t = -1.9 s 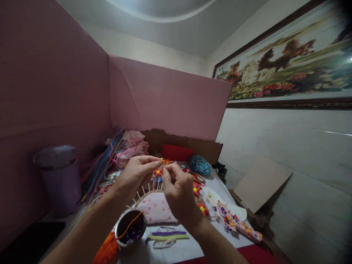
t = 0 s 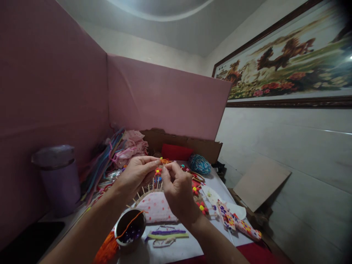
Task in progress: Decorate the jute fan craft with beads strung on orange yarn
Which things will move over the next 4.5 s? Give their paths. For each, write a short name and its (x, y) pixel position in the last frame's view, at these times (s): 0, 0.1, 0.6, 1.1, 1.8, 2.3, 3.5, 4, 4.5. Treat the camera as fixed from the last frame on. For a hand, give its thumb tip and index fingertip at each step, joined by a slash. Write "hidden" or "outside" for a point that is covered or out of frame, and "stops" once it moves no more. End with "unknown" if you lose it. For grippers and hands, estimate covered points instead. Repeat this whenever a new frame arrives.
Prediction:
thin wooden toothpick: (163, 165) (163, 166) (175, 158) (164, 165) (165, 165) (163, 165) (172, 160) hidden hidden
left hand: (163, 160)/(163, 168) (164, 160)/(163, 167) (165, 162)/(163, 168) (163, 160)/(162, 166) (161, 159)/(160, 164) (161, 159)/(160, 164) (162, 160)/(161, 165) (160, 156)/(157, 162) (159, 155)/(154, 166)
right hand: (164, 169)/(161, 174) (164, 169)/(161, 174) (175, 160)/(173, 166) (166, 169)/(163, 174) (166, 166)/(166, 176) (164, 169)/(165, 179) (172, 160)/(172, 169) unknown

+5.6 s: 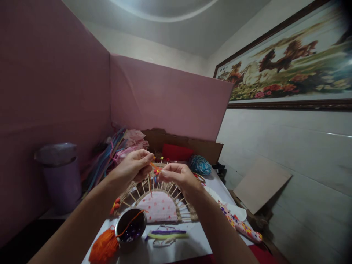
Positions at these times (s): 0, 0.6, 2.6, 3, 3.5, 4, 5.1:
short strand of orange yarn: (155, 166) (150, 173) (150, 174) (155, 178) (154, 174) (157, 168) (159, 167)
left hand: (158, 154)/(150, 162) (154, 162)/(150, 165) (156, 158)/(153, 165) (161, 162)/(155, 166) (159, 162)/(153, 168) (158, 168)/(156, 170) (157, 167)/(156, 164)
right hand: (161, 171)/(159, 178) (177, 164)/(175, 166) (167, 166)/(160, 155) (159, 161)/(149, 171) (150, 172)/(153, 174) (158, 168)/(160, 171) (162, 166)/(163, 166)

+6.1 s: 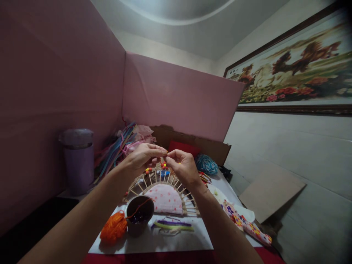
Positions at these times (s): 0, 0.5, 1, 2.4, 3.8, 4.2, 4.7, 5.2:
short strand of orange yarn: (164, 158) (164, 159) (166, 160) (171, 154) (172, 153) (173, 153) (174, 151) (168, 158)
right hand: (167, 158)/(165, 161) (166, 157)/(166, 161) (170, 162)/(167, 163) (177, 155)/(172, 156) (173, 157)/(173, 159) (174, 156)/(176, 159) (179, 152)/(175, 155) (170, 163)/(166, 165)

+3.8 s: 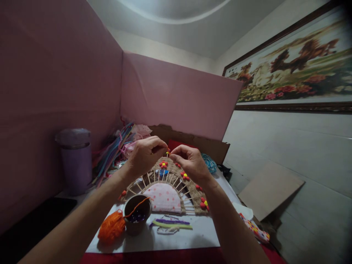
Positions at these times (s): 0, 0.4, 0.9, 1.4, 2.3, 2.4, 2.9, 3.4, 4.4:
left hand: (167, 148)/(167, 150) (166, 148)/(167, 151) (167, 150)/(169, 151) (167, 151)/(167, 151) (169, 152)/(170, 153) (170, 152)/(171, 153) (172, 151)/(175, 152) (170, 149)/(169, 150) (172, 148)/(171, 151)
right hand: (171, 156)/(170, 158) (171, 155)/(173, 158) (176, 151)/(172, 153) (167, 162)/(163, 164) (175, 152)/(171, 154) (173, 150)/(171, 154) (173, 148)/(174, 150) (178, 147)/(176, 146) (174, 153)/(169, 151)

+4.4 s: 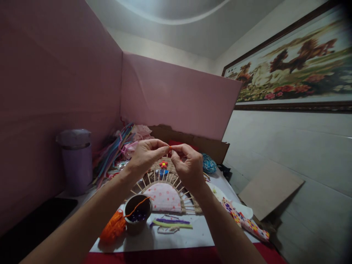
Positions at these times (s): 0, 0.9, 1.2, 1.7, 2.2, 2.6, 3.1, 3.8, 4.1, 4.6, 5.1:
left hand: (172, 148)/(171, 151) (171, 150)/(170, 152) (172, 150)/(175, 150) (173, 150)/(173, 150) (173, 150)/(172, 150) (172, 152)/(172, 151) (170, 152)/(170, 151) (164, 150)/(166, 149) (161, 149)/(164, 147) (167, 152)/(169, 153) (165, 153)/(168, 153)
right hand: (174, 153)/(169, 150) (176, 151)/(176, 154) (176, 151)/(177, 153) (174, 152)/(174, 154) (172, 148)/(173, 151) (175, 145)/(175, 155) (173, 151)/(175, 154) (170, 155)/(173, 158) (179, 156)/(177, 157) (173, 146)/(166, 155) (169, 156)/(174, 162)

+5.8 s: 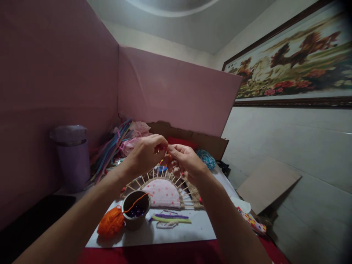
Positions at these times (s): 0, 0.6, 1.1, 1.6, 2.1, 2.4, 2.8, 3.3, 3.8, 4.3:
short strand of orange yarn: (164, 156) (168, 148) (168, 148) (168, 147) (168, 147) (168, 146) (168, 147) (168, 147) (168, 147) (171, 148)
right hand: (166, 145)/(166, 150) (167, 147)/(169, 151) (168, 148)/(166, 150) (169, 148)/(169, 151) (170, 148)/(168, 150) (170, 147)/(167, 150) (169, 148)/(169, 151) (169, 147)/(167, 150) (171, 147)/(168, 149) (176, 143)/(172, 147)

